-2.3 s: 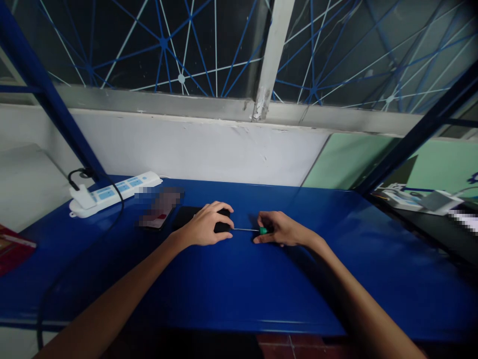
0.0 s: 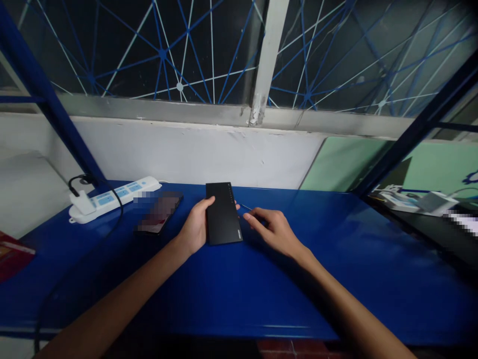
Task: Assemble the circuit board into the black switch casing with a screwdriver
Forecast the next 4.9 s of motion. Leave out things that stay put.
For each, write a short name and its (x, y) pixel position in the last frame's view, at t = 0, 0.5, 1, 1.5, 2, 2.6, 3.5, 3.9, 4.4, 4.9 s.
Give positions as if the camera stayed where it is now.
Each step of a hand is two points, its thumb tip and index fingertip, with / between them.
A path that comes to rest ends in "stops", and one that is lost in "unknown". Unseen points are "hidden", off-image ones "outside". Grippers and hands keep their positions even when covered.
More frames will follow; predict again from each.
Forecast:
green and black screwdriver: (255, 213) (255, 213) (255, 213) (255, 213) (255, 213) (255, 213) (255, 213) (255, 234) (265, 206) (260, 199)
black switch casing cover: (223, 212) (232, 222) (256, 206) (262, 206) (279, 199) (257, 216) (250, 211) (245, 208) stops
green circuit board on metal base tray: hidden (215, 228) (214, 223) (219, 246) (220, 259) (224, 255) (229, 253) (227, 249) stops
left hand: (218, 196)/(233, 200) (227, 204)/(229, 203) (223, 206)/(224, 211) (235, 235)/(236, 233) (236, 256)/(238, 246) (239, 278)/(244, 240) (241, 277)/(249, 237) (240, 270)/(246, 234) (237, 234)/(237, 221) (247, 274)/(250, 234)
right hand: (246, 216)/(250, 227) (240, 218)/(252, 229) (262, 199)/(271, 214) (267, 198)/(275, 213) (286, 194)/(286, 206) (264, 205)/(270, 220) unknown

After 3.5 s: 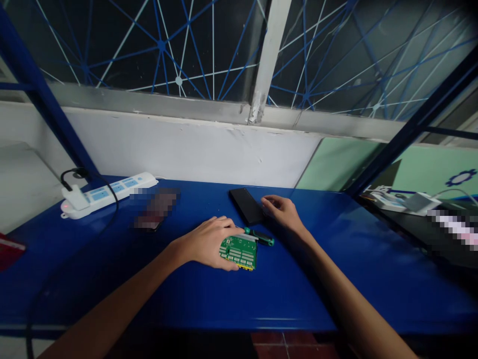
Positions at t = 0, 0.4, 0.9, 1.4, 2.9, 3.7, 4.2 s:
green and black screwdriver: (255, 235) (253, 231) (264, 203) (260, 196) (256, 208) stops
left hand: (238, 272)/(246, 234) (238, 266)/(244, 230) (235, 230)/(235, 218) (244, 269)/(248, 231) stops

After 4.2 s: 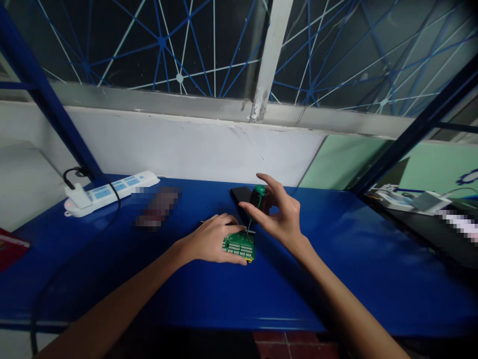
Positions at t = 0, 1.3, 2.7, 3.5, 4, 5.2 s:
left hand: (246, 266)/(248, 232) (247, 262)/(251, 231) (242, 228)/(251, 227) (245, 237)/(254, 232) (244, 234)/(253, 230) (239, 230)/(244, 232)
right hand: (244, 204)/(256, 179) (251, 203)/(251, 182) (248, 203)/(246, 182) (248, 204)/(249, 180) (251, 204)/(251, 179) (254, 199)/(253, 179)

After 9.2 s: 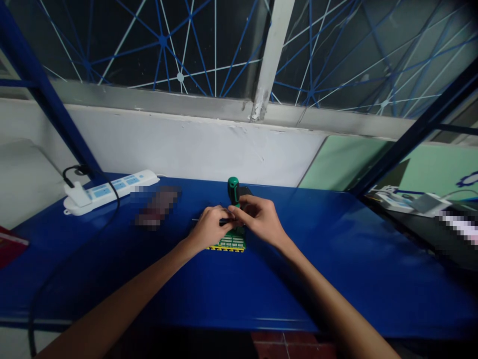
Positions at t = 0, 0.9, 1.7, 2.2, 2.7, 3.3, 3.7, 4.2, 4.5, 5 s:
green and black screwdriver: (235, 198) (243, 201) (253, 194) (255, 193) (250, 195) (233, 204) (230, 207) (217, 204) (225, 206) (224, 203)
left hand: (238, 221)/(241, 222) (241, 221)/(241, 222) (236, 222)/(236, 223) (207, 204)/(211, 204) (214, 206)/(220, 205) (223, 232)/(228, 234) (222, 234)/(225, 236) (219, 235)/(221, 233) (222, 237)/(219, 234) (221, 238)/(224, 235)
right hand: (232, 209)/(234, 208) (234, 206)/(235, 198) (248, 193)/(249, 194) (248, 194)/(250, 195) (242, 199)/(244, 200) (225, 215)/(229, 217) (222, 218)/(228, 219) (218, 220)/(215, 212) stops

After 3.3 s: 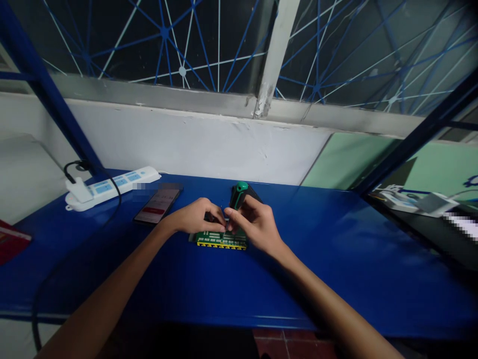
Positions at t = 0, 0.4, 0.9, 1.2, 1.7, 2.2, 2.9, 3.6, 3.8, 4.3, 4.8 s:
green and black screwdriver: (236, 201) (232, 204) (220, 201) (228, 204) (227, 200) (229, 201) stops
right hand: (227, 212)/(231, 214) (225, 216)/(231, 217) (220, 218)/(217, 209) (216, 215)/(218, 206) (218, 216)/(217, 209) stops

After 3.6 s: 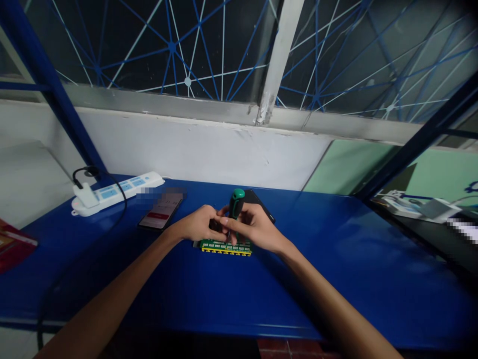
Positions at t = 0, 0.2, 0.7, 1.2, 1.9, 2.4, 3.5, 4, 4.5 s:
right hand: (222, 224)/(220, 219) (222, 224)/(220, 218) (223, 221)/(221, 218) (223, 221)/(221, 216) (223, 220)/(221, 214) (228, 212)/(226, 212) (225, 215)/(225, 214) (225, 216)/(225, 216) (229, 210)/(228, 210)

